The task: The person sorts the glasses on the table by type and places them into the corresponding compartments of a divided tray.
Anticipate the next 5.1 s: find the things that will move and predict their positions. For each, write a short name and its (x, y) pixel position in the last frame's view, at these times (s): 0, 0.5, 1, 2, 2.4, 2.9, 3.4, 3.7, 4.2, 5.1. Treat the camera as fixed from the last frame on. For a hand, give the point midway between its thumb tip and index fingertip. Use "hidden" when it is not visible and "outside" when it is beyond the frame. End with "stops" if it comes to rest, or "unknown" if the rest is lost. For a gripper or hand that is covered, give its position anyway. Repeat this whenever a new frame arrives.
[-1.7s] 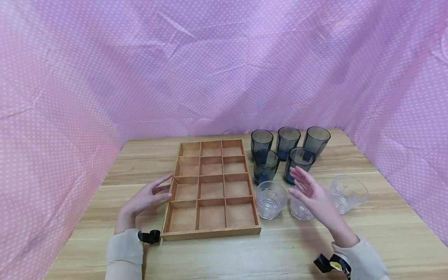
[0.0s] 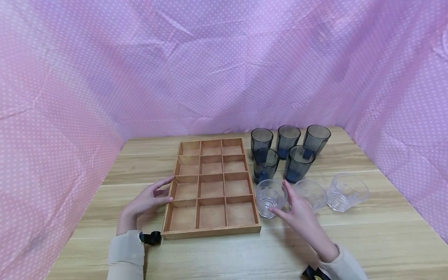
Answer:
clear faceted glass: (270, 198) (271, 198) (270, 195) (242, 174) (228, 168) (206, 165) (190, 158) (188, 156) (187, 159) (187, 162)
right hand: (275, 195) (274, 197) (272, 196) (244, 174) (227, 167) (205, 161) (189, 153) (185, 152) (185, 154) (184, 160)

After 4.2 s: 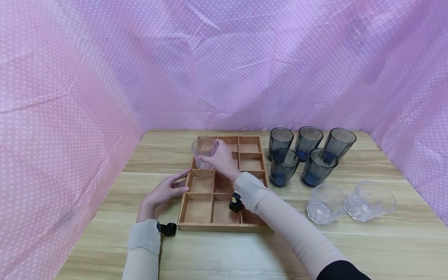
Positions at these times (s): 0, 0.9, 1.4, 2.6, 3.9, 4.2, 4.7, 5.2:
right hand: (203, 149) (203, 154) (204, 154) (221, 172) (284, 187) (308, 191) (336, 194) (339, 199)

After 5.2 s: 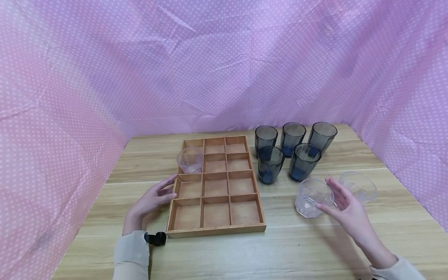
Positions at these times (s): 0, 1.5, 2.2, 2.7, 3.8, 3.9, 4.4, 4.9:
clear faceted glass: (314, 198) (297, 194) (265, 184) (240, 174) (217, 155) stops
right hand: (324, 192) (301, 191) (267, 183) (241, 170) (217, 149) (216, 148) (214, 148) (214, 152)

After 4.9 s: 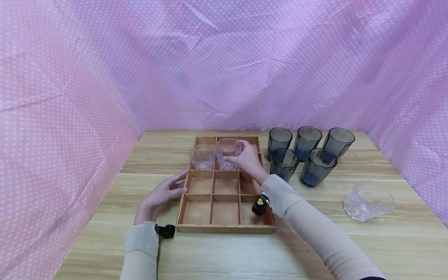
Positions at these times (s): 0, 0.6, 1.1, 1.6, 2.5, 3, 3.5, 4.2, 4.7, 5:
right hand: (228, 150) (227, 155) (227, 155) (227, 153) (228, 151) (232, 149) (239, 149) (252, 164) (279, 168) (295, 171)

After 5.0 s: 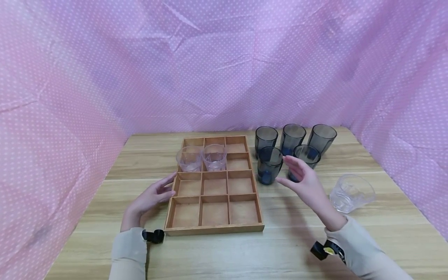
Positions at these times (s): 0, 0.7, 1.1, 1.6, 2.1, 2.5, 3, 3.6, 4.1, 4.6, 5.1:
clear faceted glass: (353, 194) (353, 194) (353, 194) (353, 194) (351, 193) (351, 193) (345, 192) (316, 190) (292, 188) (268, 183) (251, 176)
right hand: (280, 168) (315, 176) (340, 177) (362, 182) (360, 187) (359, 190) (351, 190) (321, 188) (293, 186) (269, 182) (251, 174)

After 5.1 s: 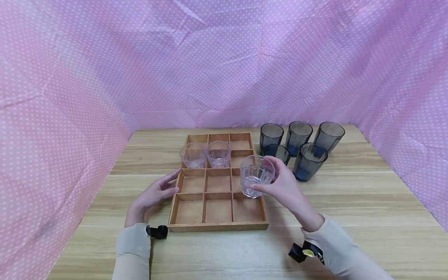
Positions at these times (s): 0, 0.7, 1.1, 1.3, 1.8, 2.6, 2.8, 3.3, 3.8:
clear faceted glass: (256, 175) (244, 164) (244, 159) (243, 157) (246, 155) (244, 150) stops
right hand: (256, 172) (242, 159) (241, 154) (242, 152) (244, 150) (243, 145) (242, 146) (242, 149) (242, 152)

